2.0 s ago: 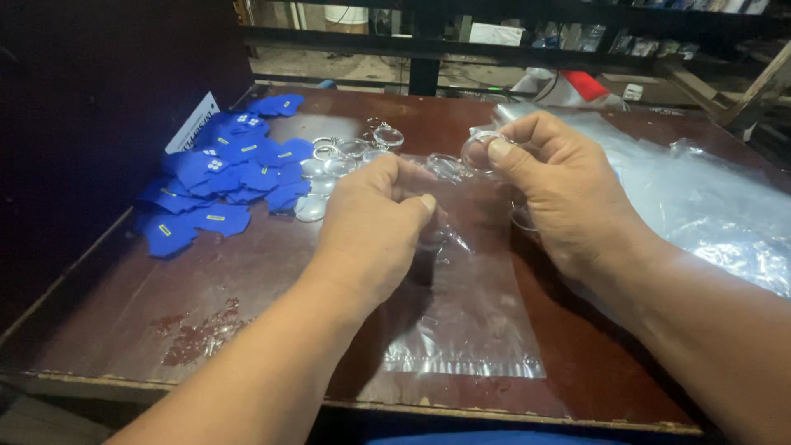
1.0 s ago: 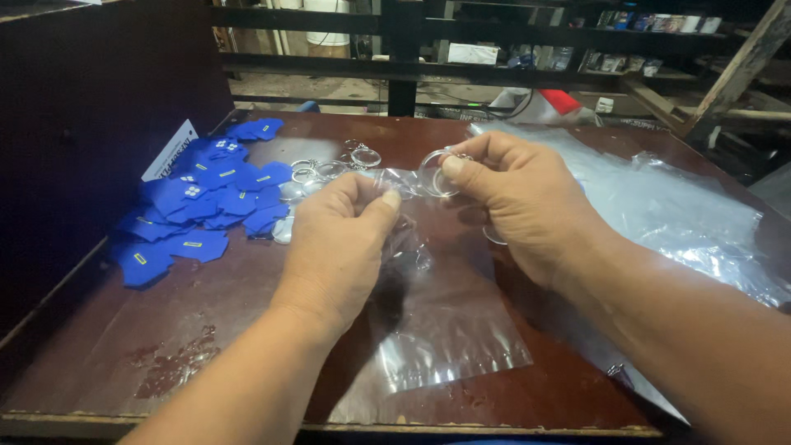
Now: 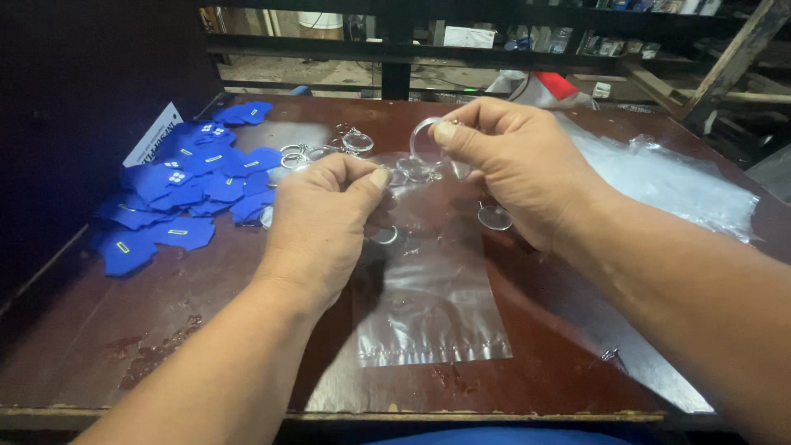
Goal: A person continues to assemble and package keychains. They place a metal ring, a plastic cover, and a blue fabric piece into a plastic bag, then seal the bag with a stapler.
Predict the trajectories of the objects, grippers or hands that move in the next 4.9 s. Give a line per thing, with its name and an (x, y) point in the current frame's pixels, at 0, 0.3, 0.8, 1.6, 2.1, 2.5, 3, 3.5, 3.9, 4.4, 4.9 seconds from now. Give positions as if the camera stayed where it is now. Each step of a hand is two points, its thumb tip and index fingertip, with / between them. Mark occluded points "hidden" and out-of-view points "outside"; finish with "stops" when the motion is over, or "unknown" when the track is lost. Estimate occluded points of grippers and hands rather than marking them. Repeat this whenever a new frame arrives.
clear round keychain with metal ring: (433, 142) (436, 168) (457, 207) (451, 205) (458, 208) (471, 212) (472, 213) (474, 211) (481, 214) (511, 188) (490, 101)
left hand: (387, 173)/(387, 189) (384, 174)/(385, 192) (370, 168)/(374, 174) (377, 175)/(379, 183) (379, 177)/(383, 187) (381, 176)/(383, 186) (379, 175)/(381, 188) (379, 176)/(381, 190) (379, 176)/(383, 189) (384, 179)/(385, 191) (384, 182)/(387, 192)
right hand: (432, 126)/(442, 142) (431, 148)/(440, 160) (499, 173)/(482, 163) (458, 226)/(474, 216) (458, 227)/(484, 229) (454, 235)/(486, 206) (462, 233)/(485, 214) (466, 235)/(488, 213) (473, 215)/(491, 223) (517, 180)/(517, 160) (486, 97)/(485, 106)

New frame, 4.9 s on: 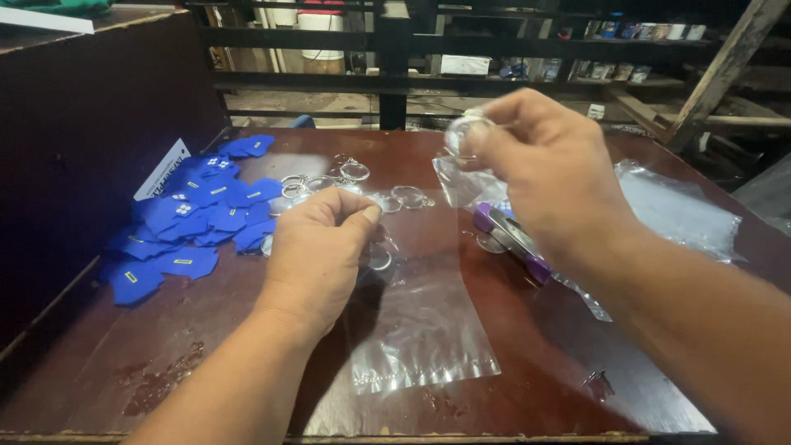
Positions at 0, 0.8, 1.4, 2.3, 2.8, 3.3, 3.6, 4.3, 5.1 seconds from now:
clear plastic bag: (412, 294) (413, 299) (413, 301) (410, 284) (397, 279) (396, 276) (397, 275) (407, 290) (412, 288)
clear round keychain with metal ring: (467, 140) (418, 175) (411, 216) (394, 330) (394, 319) (406, 308) (417, 303) (449, 274) (474, 239)
left hand: (375, 212)/(378, 222) (379, 208)/(379, 218) (377, 208)/(377, 221) (365, 206)/(367, 210) (369, 203)/(369, 216) (371, 207)/(373, 215) stops
right hand: (465, 135)/(465, 143) (420, 152)/(420, 162) (411, 193)/(416, 196) (460, 234)/(447, 226) (411, 331)/(422, 312) (424, 328)/(375, 274) (419, 320)/(394, 262) (436, 276)/(439, 280) (474, 234)/(448, 209)

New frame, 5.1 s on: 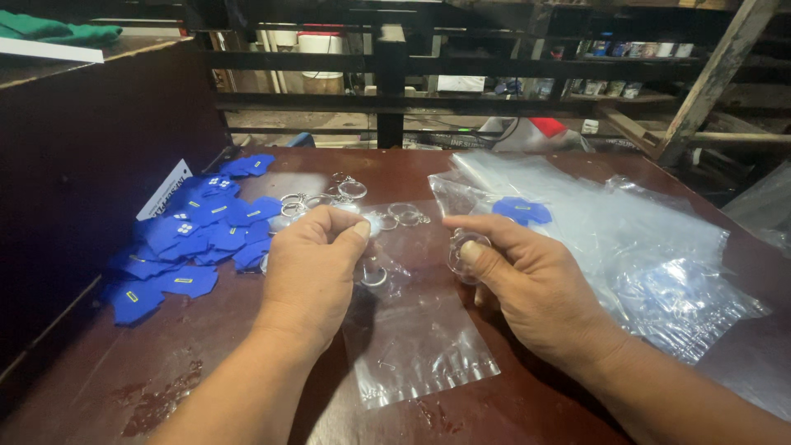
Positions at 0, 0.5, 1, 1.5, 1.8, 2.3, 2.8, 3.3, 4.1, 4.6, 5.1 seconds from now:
clear plastic bag: (408, 304) (410, 305) (409, 305) (409, 305) (409, 305) (410, 302) (407, 307) (407, 307) (408, 308) (413, 321) (405, 319)
clear round keychain with metal ring: (467, 256) (463, 258) (456, 265) (448, 263) (449, 267) (461, 256) (461, 285) (478, 269) (468, 229) (419, 176) (422, 209)
right hand: (467, 251)/(442, 226) (463, 253)/(455, 252) (457, 260)/(447, 257) (452, 266)/(449, 256) (457, 263)/(457, 270) (468, 251)/(474, 249) (468, 277)/(481, 274) (480, 258)/(481, 255) (481, 238)/(476, 239) (429, 179)/(430, 189) (432, 208)/(430, 216)

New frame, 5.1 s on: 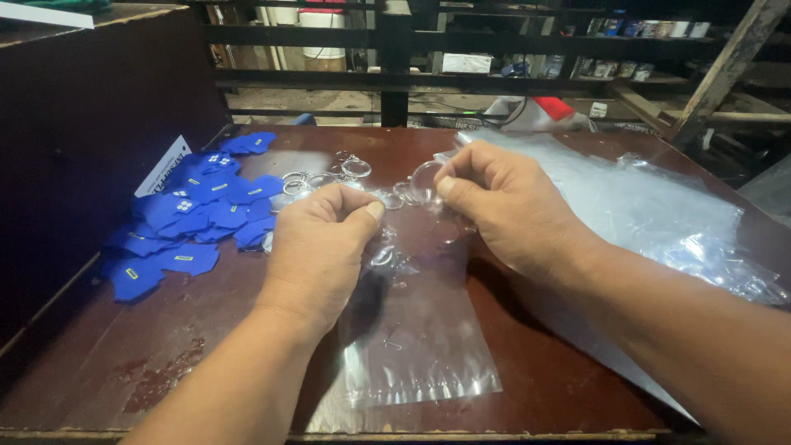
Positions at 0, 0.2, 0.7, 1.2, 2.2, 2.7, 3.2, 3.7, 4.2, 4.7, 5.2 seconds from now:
clear plastic bag: (412, 299) (411, 297) (412, 295) (412, 291) (412, 292) (418, 283) (412, 285) (405, 278) (423, 275) (426, 221) (424, 217)
clear round keychain with metal ring: (430, 185) (426, 192) (431, 204) (434, 216) (426, 212) (435, 224) (417, 238) (416, 231) (435, 251) (415, 223) (430, 210)
left hand: (379, 208)/(379, 220) (378, 205)/(380, 216) (378, 207)/(380, 217) (378, 203)/(378, 216) (374, 200)/(380, 201) (377, 205)/(381, 210) (366, 201)/(377, 207) (365, 194)/(373, 199) (374, 200)/(376, 205) (399, 206)/(389, 199) (399, 229)/(398, 228)
right hand: (441, 183)/(439, 193) (431, 193)/(423, 192) (438, 190)/(435, 195) (438, 207)/(430, 198) (443, 220)/(445, 182) (466, 174)/(430, 148) (464, 177)/(445, 153) (427, 192)/(413, 212) (422, 202)/(432, 191) (443, 126)/(437, 145) (439, 132)/(450, 135)

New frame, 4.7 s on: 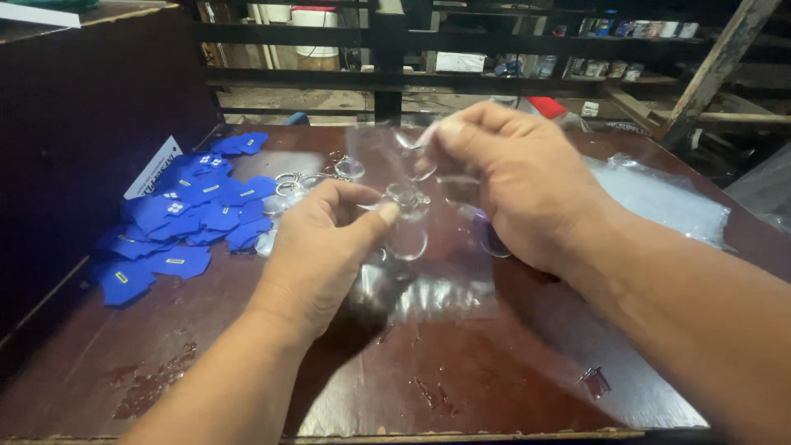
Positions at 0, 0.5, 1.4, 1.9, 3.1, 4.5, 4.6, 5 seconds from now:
clear plastic bag: (420, 222) (418, 219) (404, 203) (406, 218) (408, 250) (412, 225) (416, 224) (415, 188)
clear round keychain with metal ring: (409, 225) (424, 212) (400, 222) (427, 232) (419, 259) (407, 271) (401, 269) (409, 251)
left hand: (393, 208)/(383, 201) (394, 231)/(392, 230) (405, 226)/(372, 227) (402, 219)/(387, 226) (385, 208)/(384, 232) (402, 217)/(399, 209) (387, 216)/(385, 222) (387, 217)/(381, 228)
right hand: (437, 128)/(431, 148) (433, 134)/(443, 138) (432, 105)/(443, 122) (436, 129)/(432, 119) (427, 178)/(439, 189) (432, 121)/(418, 149) (454, 107)/(448, 76) (440, 194)/(433, 178)

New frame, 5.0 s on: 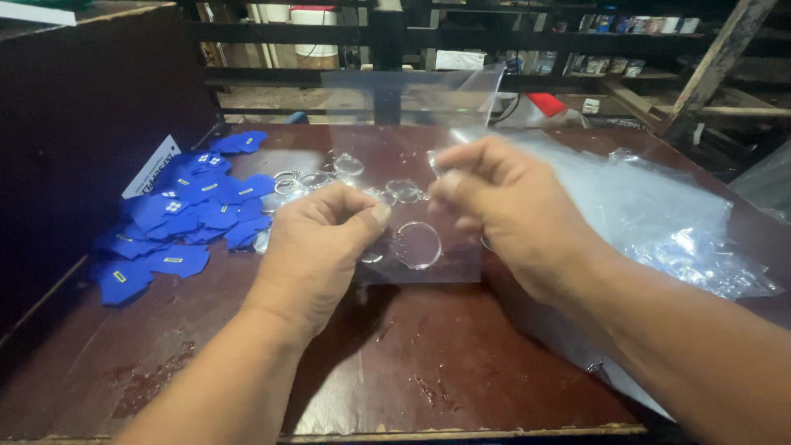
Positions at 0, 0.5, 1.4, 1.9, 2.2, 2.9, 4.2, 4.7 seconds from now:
clear plastic bag: (414, 183) (421, 214) (424, 237) (427, 227) (425, 226) (426, 229) (433, 234) (426, 246)
clear round keychain with metal ring: (408, 246) (414, 271) (422, 296) (422, 281) (422, 281) (422, 284) (423, 285) (427, 293)
clear round plastic cover: hidden hidden hidden hidden hidden hidden (413, 200) (400, 146)
left hand: (386, 212)/(379, 223) (385, 220)/(383, 229) (377, 206)/(375, 220) (360, 196)/(365, 196) (332, 195)/(336, 192) (326, 237)/(303, 267) (407, 200)/(403, 208) (394, 150)/(394, 158)
right hand: (439, 189)/(432, 173) (442, 227)/(436, 204) (456, 220)/(450, 221) (464, 215)/(456, 219) (460, 215)/(455, 225) (461, 215)/(454, 229) (460, 214)/(453, 236) (452, 214)/(443, 206)

